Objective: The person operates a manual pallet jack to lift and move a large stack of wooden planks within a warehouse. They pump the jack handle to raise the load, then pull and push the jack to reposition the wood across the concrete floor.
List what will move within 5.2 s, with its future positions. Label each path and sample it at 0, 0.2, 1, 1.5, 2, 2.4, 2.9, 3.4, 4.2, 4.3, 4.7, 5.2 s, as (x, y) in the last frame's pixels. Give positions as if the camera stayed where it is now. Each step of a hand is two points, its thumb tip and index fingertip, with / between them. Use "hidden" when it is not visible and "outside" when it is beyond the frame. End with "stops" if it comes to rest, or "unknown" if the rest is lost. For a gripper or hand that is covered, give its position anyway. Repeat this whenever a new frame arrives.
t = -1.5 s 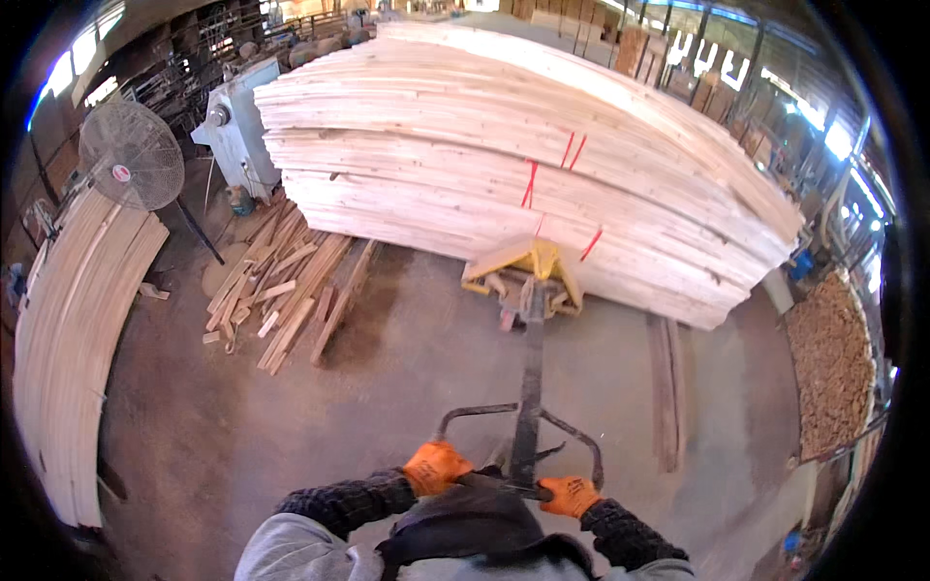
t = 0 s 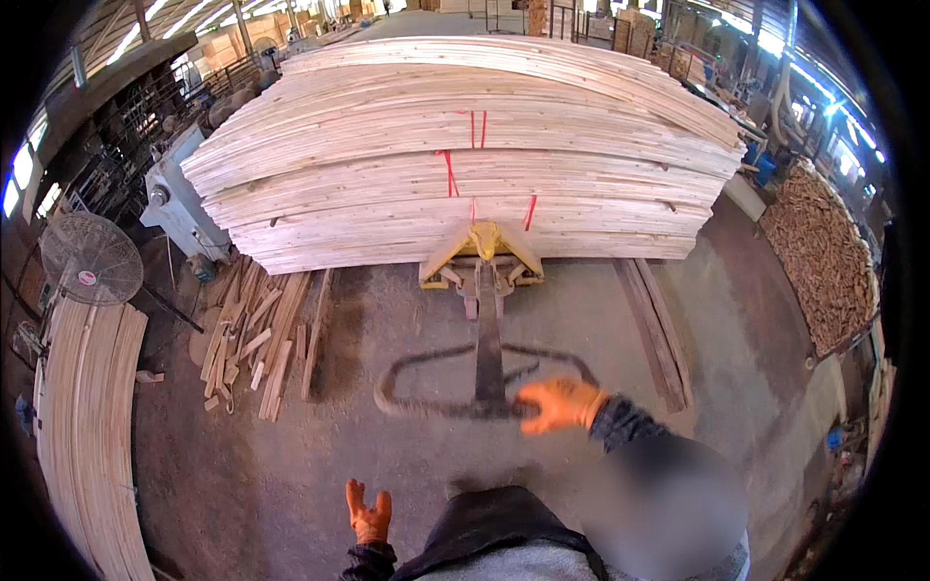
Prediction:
left hand: (384, 498)/(350, 483) (388, 497)/(361, 484) (372, 489)/(344, 474) (381, 494)/(346, 470) (378, 474)/(350, 458) (385, 474)/(359, 459) (377, 469)/(353, 454) (361, 458)/(335, 440) (436, 478)/(435, 461) (424, 454)/(428, 432) (449, 473)/(452, 459) (434, 456)/(443, 443)
right hand: (524, 431)/(524, 407) (514, 483)/(521, 470) (528, 405)/(530, 377) (525, 428)/(530, 403) (517, 449)/(521, 430) (515, 472)/(522, 450) (516, 457)/(526, 436) (521, 430)/(525, 400) (520, 481)/(522, 466) (527, 457)/(523, 439) (547, 479)/(549, 462) (538, 473)/(540, 454)

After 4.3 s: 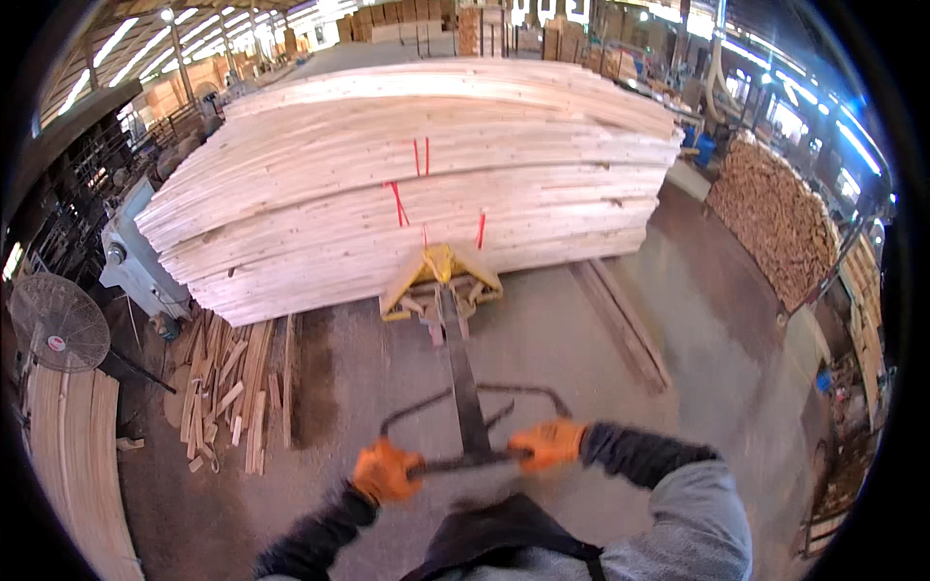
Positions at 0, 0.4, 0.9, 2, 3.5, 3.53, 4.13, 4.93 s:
yellow pallet jack with black handle: (453, 337) (467, 333) (467, 327) (454, 334) (467, 337) (461, 337) (474, 328) (487, 319)
left hand: (423, 482)/(422, 459) (451, 496)/(451, 482) (432, 482)/(438, 468) (425, 479)/(431, 460) (437, 517)/(434, 504) (436, 515)/(431, 502) (438, 502)/(443, 481) (442, 477)/(428, 470)
right hand: (525, 466)/(517, 449) (548, 483)/(546, 466) (539, 478)/(536, 461) (535, 461)/(530, 443) (520, 501)/(512, 486) (517, 498)/(509, 482) (536, 483)/(524, 463) (538, 449)/(535, 441)

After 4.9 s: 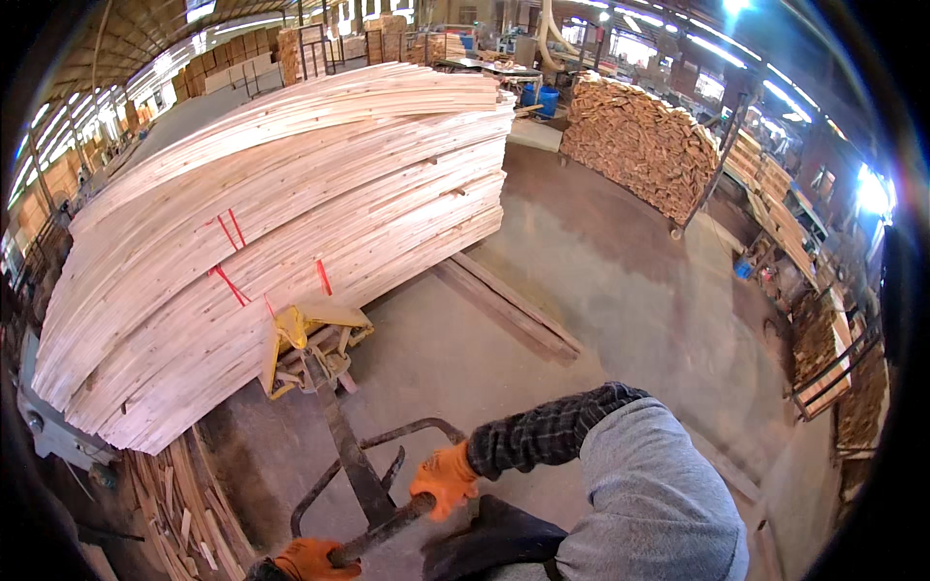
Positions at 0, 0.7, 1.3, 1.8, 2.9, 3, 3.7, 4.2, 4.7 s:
yellow pallet jack with black handle: (331, 407) (334, 406) (322, 398) (335, 401) (321, 409) (310, 414) (330, 403) (322, 406) (323, 412)
left hand: (366, 573)/(353, 567) outside outside/(392, 578) outside (401, 577)/(401, 567) (391, 577)/(393, 566) outside/(421, 580) outside (414, 580)/(409, 574)
right hand: (440, 520)/(437, 507) (488, 559)/(482, 551) (472, 546)/(461, 531) (487, 553)/(479, 538) (471, 540)/(470, 519) (458, 535)/(454, 513) (484, 554)/(487, 536) (478, 553)/(474, 535) (476, 543)/(477, 522)

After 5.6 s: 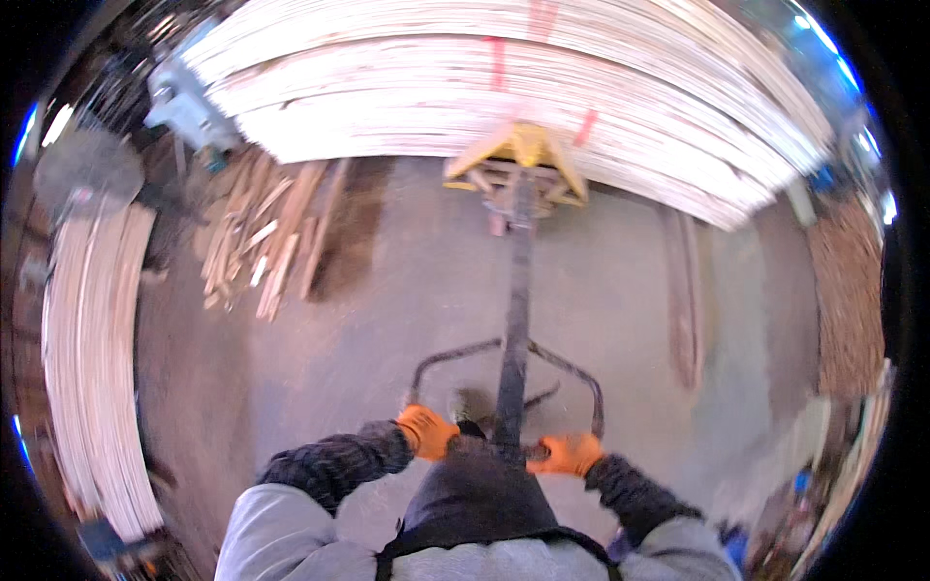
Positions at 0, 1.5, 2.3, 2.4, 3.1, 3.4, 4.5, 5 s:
left hand: (447, 446)/(447, 437) (437, 460)/(433, 453) (440, 453)/(439, 441) (439, 456)/(436, 446) (446, 446)/(448, 433) (437, 459)/(440, 444) (446, 460)/(447, 450) (445, 463)/(444, 457)
right hand: (528, 466)/(543, 449) (512, 478)/(521, 463) (527, 471)/(538, 451) (520, 475)/(531, 458) (532, 461)/(545, 440) (520, 475)/(533, 456) (521, 472)/(530, 454) (510, 473)/(523, 463)

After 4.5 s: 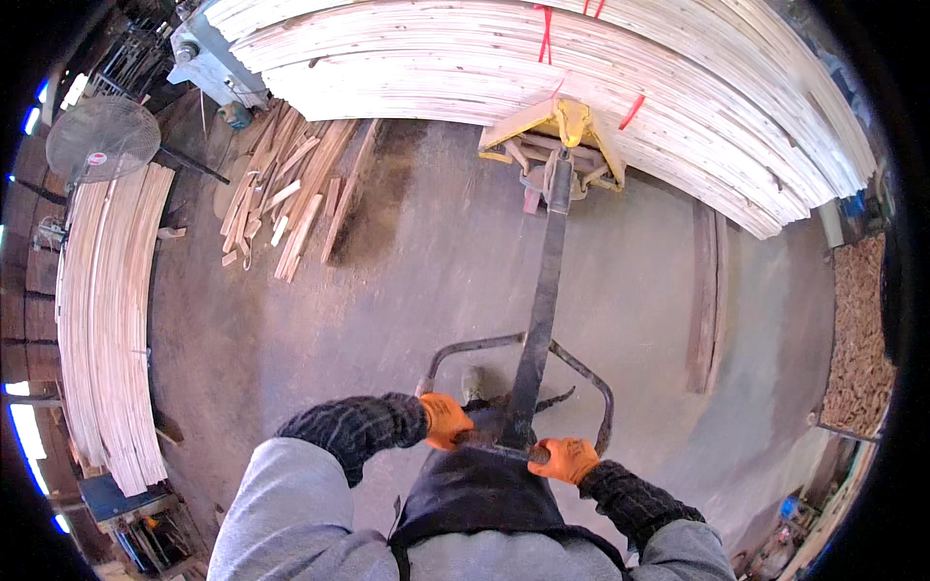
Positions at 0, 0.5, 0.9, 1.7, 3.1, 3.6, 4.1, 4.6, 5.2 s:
right hand: (530, 467)/(541, 448) (517, 463)/(531, 453) (533, 458)/(549, 436) (539, 462)/(555, 444) (522, 471)/(538, 454) (531, 468)/(545, 450) (518, 473)/(534, 461) (526, 468)/(539, 451) (511, 469)/(527, 458)

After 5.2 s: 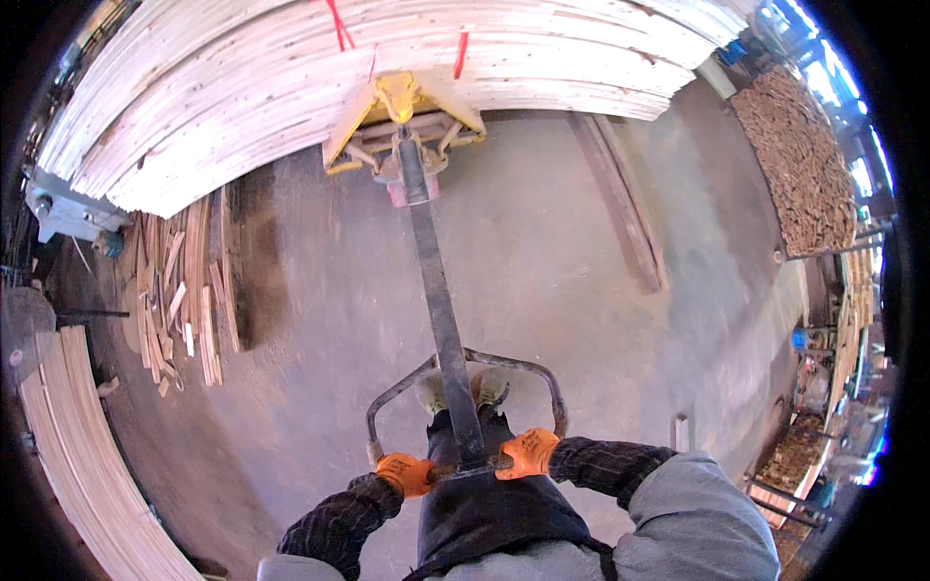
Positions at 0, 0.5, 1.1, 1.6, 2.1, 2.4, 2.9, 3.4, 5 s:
left hand: (436, 483)/(428, 472) (431, 472)/(422, 455) (433, 480)/(428, 471) (430, 477)/(432, 466) (438, 479)/(439, 466) (443, 469)/(442, 456) (429, 480)/(431, 462) (438, 473)/(440, 464) (436, 482)/(429, 470)
right hand: (498, 475)/(510, 453) (515, 461)/(524, 429) (509, 472)/(522, 452) (529, 458)/(543, 439) (518, 465)/(530, 444) (515, 458)/(528, 439) (521, 465)/(538, 439) (509, 462)/(524, 444) (523, 466)/(542, 443)

